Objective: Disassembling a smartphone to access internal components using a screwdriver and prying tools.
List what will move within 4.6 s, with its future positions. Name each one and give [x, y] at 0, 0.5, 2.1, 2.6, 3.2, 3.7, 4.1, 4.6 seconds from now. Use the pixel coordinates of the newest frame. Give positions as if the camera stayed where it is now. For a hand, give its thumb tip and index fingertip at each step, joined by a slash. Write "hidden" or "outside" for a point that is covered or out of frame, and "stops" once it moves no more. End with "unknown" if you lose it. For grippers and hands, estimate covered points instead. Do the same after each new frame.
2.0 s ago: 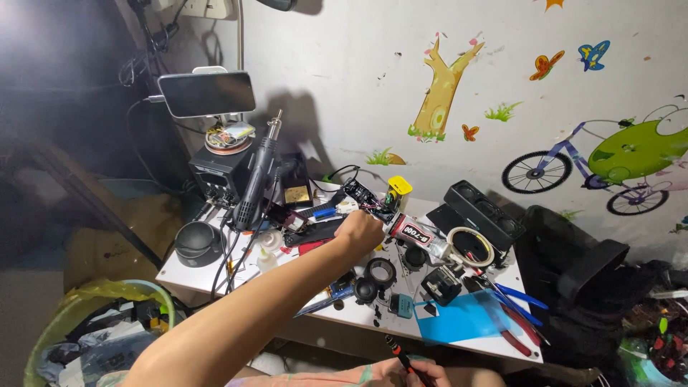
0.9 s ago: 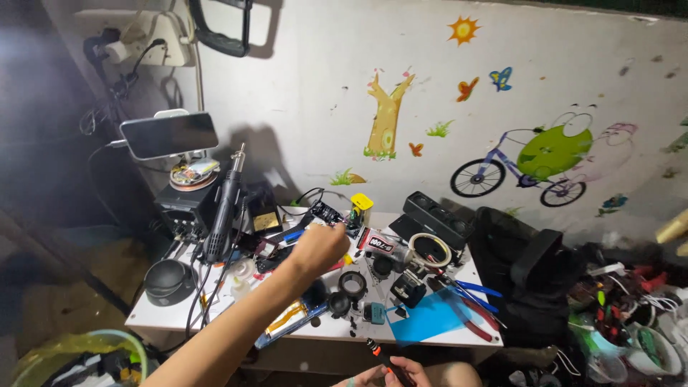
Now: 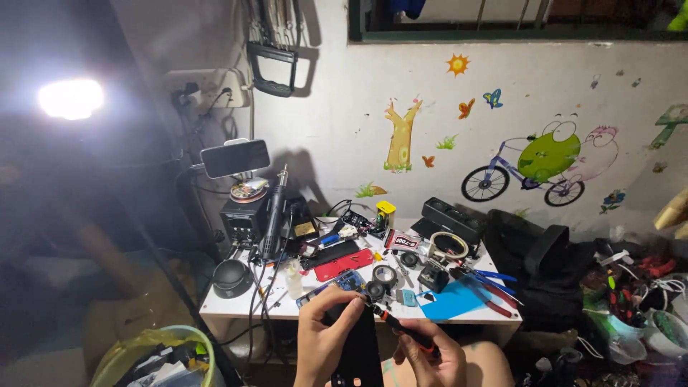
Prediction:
black and orange precision screwdriver: [407, 332] [405, 331] hidden hidden [424, 326] [370, 286] [374, 300] [374, 291]
black smartphone: [357, 346] [357, 346] [350, 321] [347, 326] [359, 324] [346, 319] [349, 321] [372, 320]
left hand: [361, 298]/[364, 304] [361, 306]/[362, 310] [343, 312]/[332, 300] [354, 318]/[343, 314] [352, 316]/[342, 304] [350, 314]/[335, 294] [351, 311]/[336, 287] [359, 300]/[346, 275]

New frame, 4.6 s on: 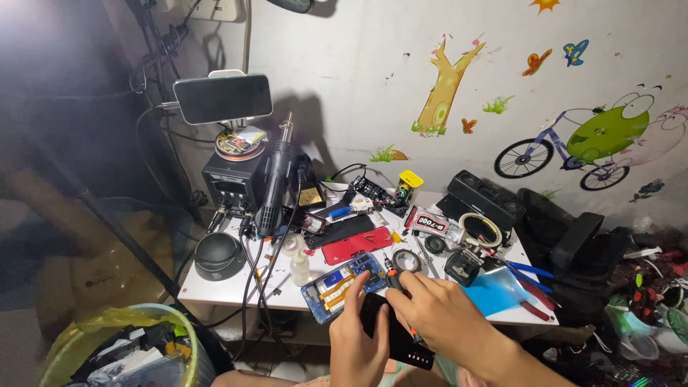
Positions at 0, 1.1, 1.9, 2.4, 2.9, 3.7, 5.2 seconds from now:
black and orange precision screwdriver: [400, 295] [485, 295] [591, 359] [600, 366] outside outside [561, 318]
black smartphone: [398, 333] [407, 332] outside outside outside outside [530, 368]
left hand: [383, 306]/[367, 274] [382, 300]/[367, 294] [479, 310]/[501, 314] unknown
right hand: [397, 303]/[400, 304] [473, 280]/[441, 272] outside/[545, 344] outside/[574, 348] outside outside [607, 329]/[543, 311]

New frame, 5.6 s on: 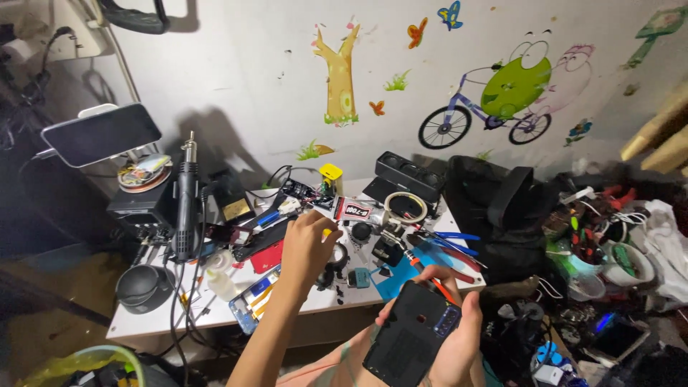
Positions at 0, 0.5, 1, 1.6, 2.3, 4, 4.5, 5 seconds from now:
black and orange precision screwdriver: [434, 282] [425, 289] [412, 310] [397, 323] [370, 319] [483, 280] [369, 335] [347, 337]
black smartphone: [412, 334] [406, 346] [403, 369] outside outside [322, 325] [291, 321] [284, 319]
left hand: [340, 232]/[336, 231] [381, 295]/[381, 284] [395, 322]/[371, 323] [382, 385]/[390, 350] [376, 377]/[370, 368] [312, 312]/[304, 328] [280, 305]/[290, 292] [279, 309]/[290, 295]
right hand: [470, 288]/[420, 279] [465, 299]/[412, 287] [453, 322]/[389, 307] [433, 344]/[378, 322] [399, 324]/[351, 311] [491, 291]/[475, 272] [360, 333]/[366, 337] [350, 348]/[348, 354]

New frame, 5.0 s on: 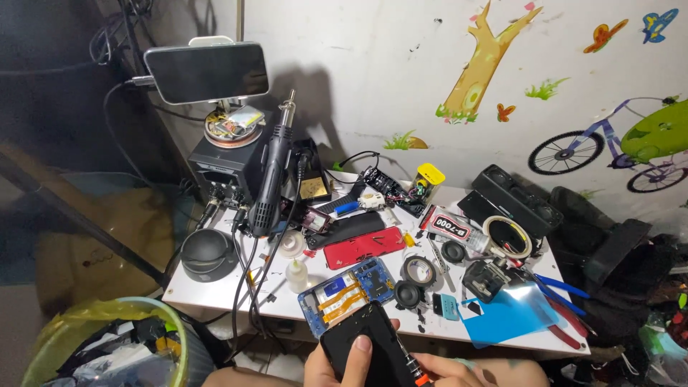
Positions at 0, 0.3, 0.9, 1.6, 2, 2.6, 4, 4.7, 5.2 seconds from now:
black and orange precision screwdriver: [419, 376] [421, 376] [423, 376] [440, 367] [438, 366] [443, 367] [450, 367] [450, 345] [461, 364]
black smartphone: [369, 349] [370, 351] [369, 353] [377, 355] [382, 362] stops
left hand: [367, 337]/[374, 319] [368, 339]/[376, 321] [368, 339]/[373, 317] [376, 343]/[379, 317] [387, 351]/[392, 328] [385, 357]/[388, 333] [391, 358]/[395, 334] [385, 350]/[391, 328] [383, 354]/[387, 329]
right hand: outside outside/[411, 383] [430, 385]/[418, 379] outside/[457, 366] [452, 377]/[454, 365] [461, 374]/[462, 370] [456, 362]/[462, 364] [450, 333]/[450, 337] [454, 352]/[461, 356]

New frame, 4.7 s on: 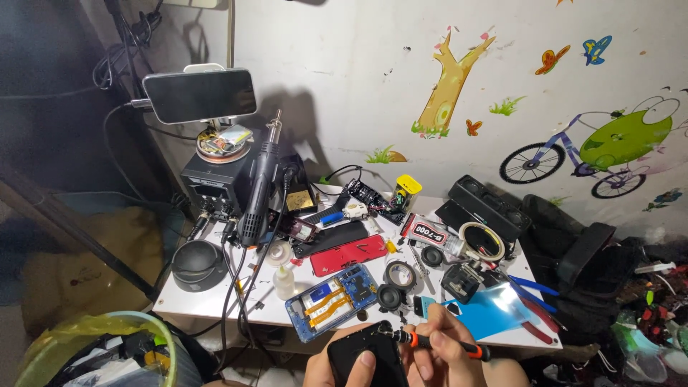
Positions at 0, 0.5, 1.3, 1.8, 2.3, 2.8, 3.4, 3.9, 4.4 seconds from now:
black and orange precision screwdriver: [432, 343] [442, 358] [442, 346] [435, 356] [447, 371] [447, 381] outside [443, 310] [422, 263]
black smartphone: [369, 358] [367, 358] [382, 362] [383, 373] outside outside outside [403, 364] [383, 316]
left hand: [370, 347]/[377, 328] [369, 351]/[373, 329] [384, 361]/[394, 341] [391, 369]/[396, 363] [403, 382]/[392, 378] outside/[395, 385] outside/[399, 386] [415, 336]/[403, 328] [392, 285]/[382, 282]
right hand: [432, 331]/[433, 336] [435, 347]/[441, 351] [405, 344]/[399, 325] [399, 342]/[408, 355] [405, 374]/[420, 386] outside [396, 375]/outside [397, 308]/[441, 326] [395, 273]/[407, 286]

